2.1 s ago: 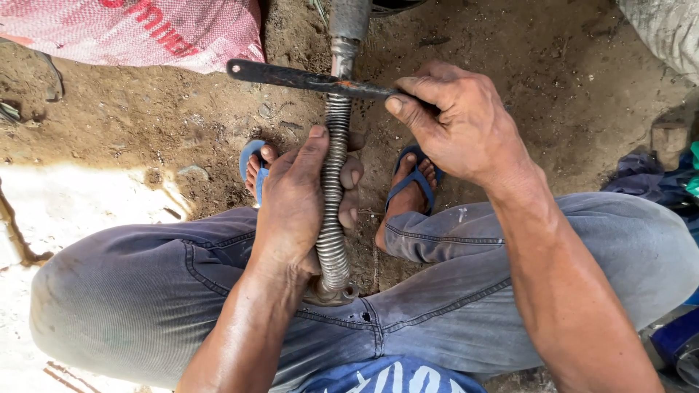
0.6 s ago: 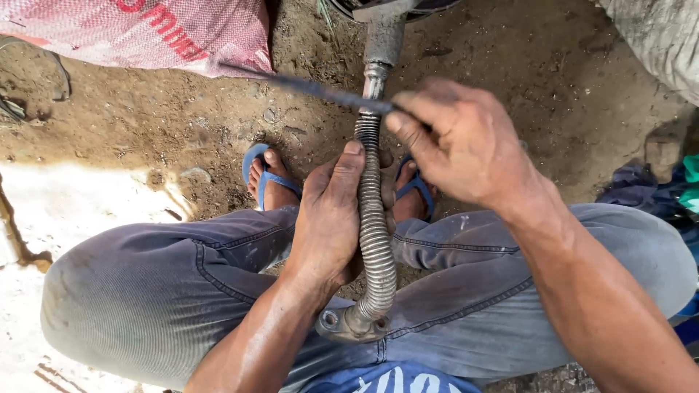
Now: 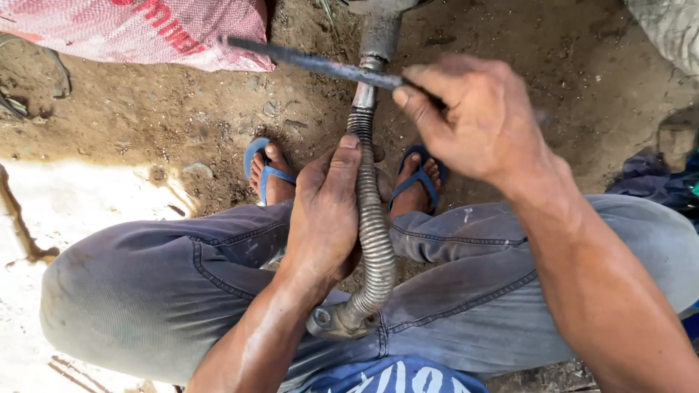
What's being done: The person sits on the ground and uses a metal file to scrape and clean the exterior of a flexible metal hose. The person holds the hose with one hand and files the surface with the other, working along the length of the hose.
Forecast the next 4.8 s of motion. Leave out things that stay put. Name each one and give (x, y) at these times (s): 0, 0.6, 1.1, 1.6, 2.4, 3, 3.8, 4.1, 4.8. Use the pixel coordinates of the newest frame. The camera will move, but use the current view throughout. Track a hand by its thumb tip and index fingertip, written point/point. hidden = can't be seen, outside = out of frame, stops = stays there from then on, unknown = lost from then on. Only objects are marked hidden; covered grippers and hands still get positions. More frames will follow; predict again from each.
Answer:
ribbed flexible metal hose with flanges: (365, 162) (362, 160) (366, 166) (369, 168) (358, 148) (368, 166) (368, 162) (369, 163) (373, 166)
thin flat metal file blade: (384, 80) (391, 82) (389, 79) (388, 69) (378, 87) (384, 65) (378, 92) (382, 89) (400, 56)
left hand: (350, 136)/(380, 171) (350, 136)/(370, 172) (356, 138)/(359, 173) (361, 140)/(361, 173) (371, 144)/(364, 166) (354, 138)/(372, 172) (354, 139)/(378, 178) (356, 137)/(375, 176) (361, 145)/(374, 174)
right hand: (401, 93)/(406, 102) (396, 92)/(404, 80) (396, 93)/(407, 87) (398, 86)/(407, 76) (391, 104)/(402, 118) (397, 83)/(411, 78) (392, 104)/(423, 120) (393, 103)/(413, 122) (409, 73)/(423, 58)

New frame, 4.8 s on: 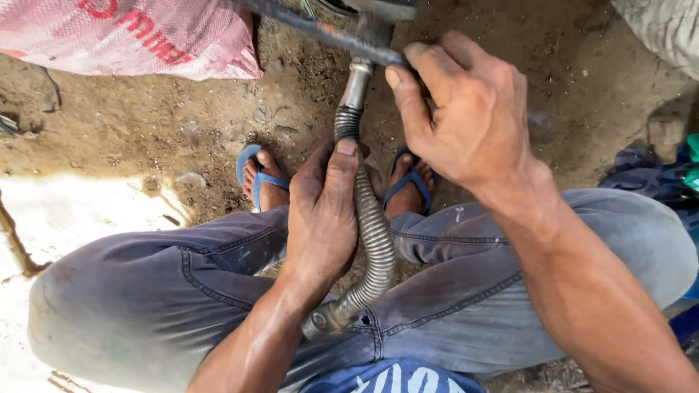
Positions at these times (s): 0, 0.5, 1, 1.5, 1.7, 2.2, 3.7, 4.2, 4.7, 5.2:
ribbed flexible metal hose with flanges: (360, 166) (341, 149) (355, 153) (361, 151) (358, 152) (360, 153) (353, 150) (359, 149) stops
thin flat metal file blade: (384, 56) (373, 103) (370, 118) (377, 83) (379, 103) (383, 88) (386, 103) (389, 88) (390, 112) (384, 113)
left hand: (348, 145)/(362, 174) (330, 135)/(360, 147) (350, 125)/(370, 186) (357, 135)/(365, 183) (352, 135)/(370, 168) (357, 137)/(364, 177) (350, 137)/(368, 161) (358, 138)/(360, 150) (357, 139)/(358, 154) (361, 141)/(362, 155)
right hand: (393, 73)/(407, 58) (387, 115)/(399, 113) (381, 127)/(391, 114) (398, 95)/(420, 106) (389, 114)/(404, 122) (395, 101)/(415, 102) (387, 114)/(411, 120) (408, 93)/(455, 123) (397, 116)/(437, 135) (393, 116)/(439, 140)

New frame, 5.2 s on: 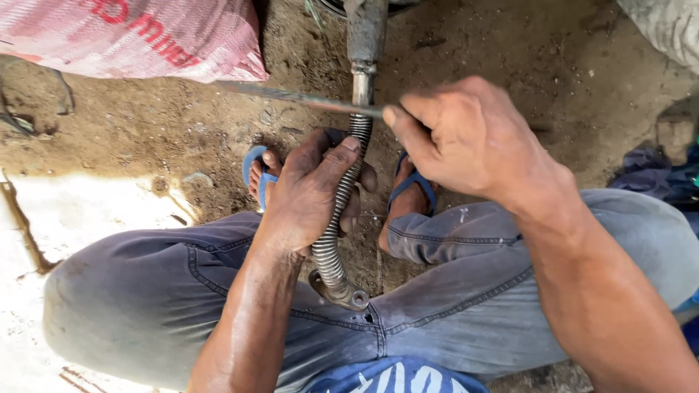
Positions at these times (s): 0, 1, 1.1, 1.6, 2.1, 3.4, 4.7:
ribbed flexible metal hose with flanges: (356, 153) (368, 146) (367, 144) (365, 143) (367, 145) (369, 149) (374, 154)
thin flat metal file blade: (380, 112) (397, 123) (402, 98) (405, 105) (392, 84) (386, 99) (373, 119)
left hand: (358, 140)/(359, 155) (367, 145)/(365, 191) (366, 147)/(364, 182) (367, 149)/(367, 179) (366, 148)/(361, 196) stops
right hand: (389, 115)/(435, 138) (399, 131)/(418, 136) (404, 107)/(430, 111) (399, 113)/(430, 121) (401, 95)/(436, 109) (393, 111)/(426, 125) (389, 127)/(431, 145)

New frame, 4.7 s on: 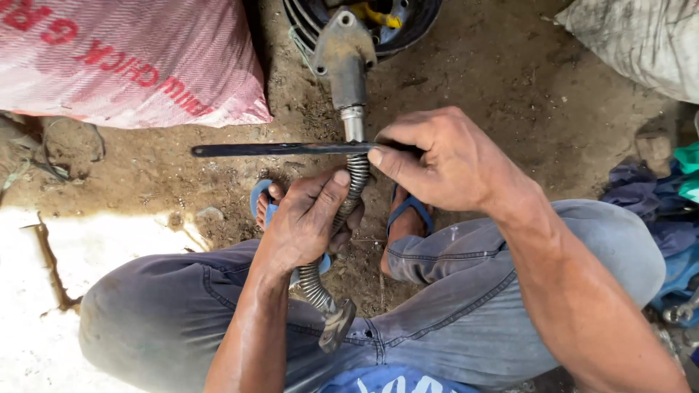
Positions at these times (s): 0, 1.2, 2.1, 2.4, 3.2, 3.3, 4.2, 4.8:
ribbed flexible metal hose with flanges: (357, 177) (319, 178) (320, 176) (324, 174) (322, 192) (311, 193) (324, 147) (335, 146)
thin flat metal file blade: (355, 148) (413, 42) (404, 86) (414, 85) (438, 80) (441, 80) (365, 97) (344, 105)
left hand: (348, 173)/(354, 213) (310, 183)/(332, 180) (312, 176)/(321, 207) (316, 173)/(326, 207) (314, 180)/(324, 211) (298, 182)/(311, 233) (339, 161)/(327, 167) (352, 158)/(335, 136)
right hand: (368, 154)/(406, 168) (411, 58)/(407, 68) (406, 114)/(396, 134) (395, 130)/(395, 124) (415, 144)/(410, 134) (432, 113)/(429, 114) (403, 109)/(405, 119) (373, 117)/(395, 132)

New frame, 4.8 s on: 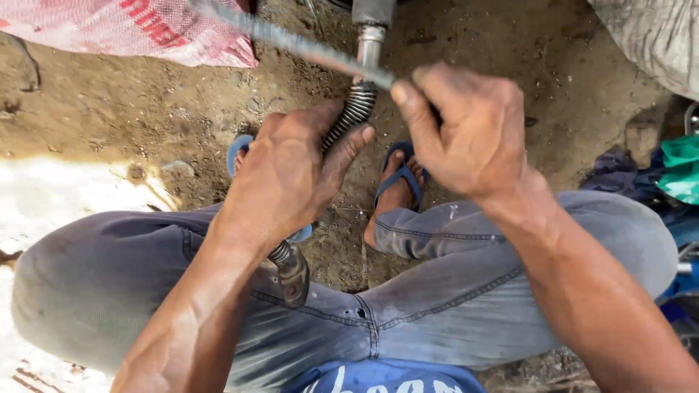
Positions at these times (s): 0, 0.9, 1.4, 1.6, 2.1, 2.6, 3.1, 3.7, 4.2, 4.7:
ribbed flexible metal hose with flanges: (349, 118) (339, 134) (343, 133) (347, 130) (350, 131) (356, 128) (355, 129) (358, 125) (345, 133) (349, 139)
thin flat metal file blade: (366, 72) (357, 103) (355, 102) (361, 78) (369, 74) (375, 56) (380, 71) (373, 65) (451, 16) (425, 45)
left hand: (370, 134)/(346, 107) (351, 149)/(335, 141) (360, 142)/(339, 145) (372, 146)/(345, 132) (373, 149)/(353, 142) (377, 147)/(358, 133) (377, 146)/(354, 117) (377, 142)/(361, 153) (381, 146)/(351, 158) (382, 135)/(348, 162)
right hand: (400, 89)/(416, 109) (369, 113)/(393, 129) (374, 112)/(388, 128) (394, 95)/(405, 118) (401, 96)/(413, 124) (406, 73)/(432, 107) (405, 84)/(413, 111) (401, 79)/(424, 111) (474, 45)/(470, 59) (437, 58)/(441, 63)

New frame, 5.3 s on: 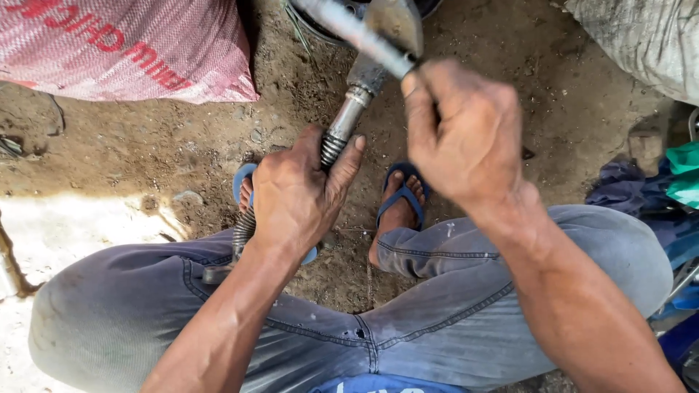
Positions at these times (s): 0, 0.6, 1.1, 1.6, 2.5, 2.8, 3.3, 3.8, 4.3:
thin flat metal file blade: (395, 62) (407, 54) (399, 67) (388, 80) (404, 66) (408, 61) (418, 60) (406, 60) (415, 57)
right hand: (415, 81)/(417, 100) (419, 68)/(433, 93) (411, 84)/(414, 100) (404, 96)/(409, 115) (417, 80)/(421, 99) (417, 72)/(432, 89) (426, 73)/(427, 94) (421, 73)/(423, 89) (424, 71)/(429, 89)

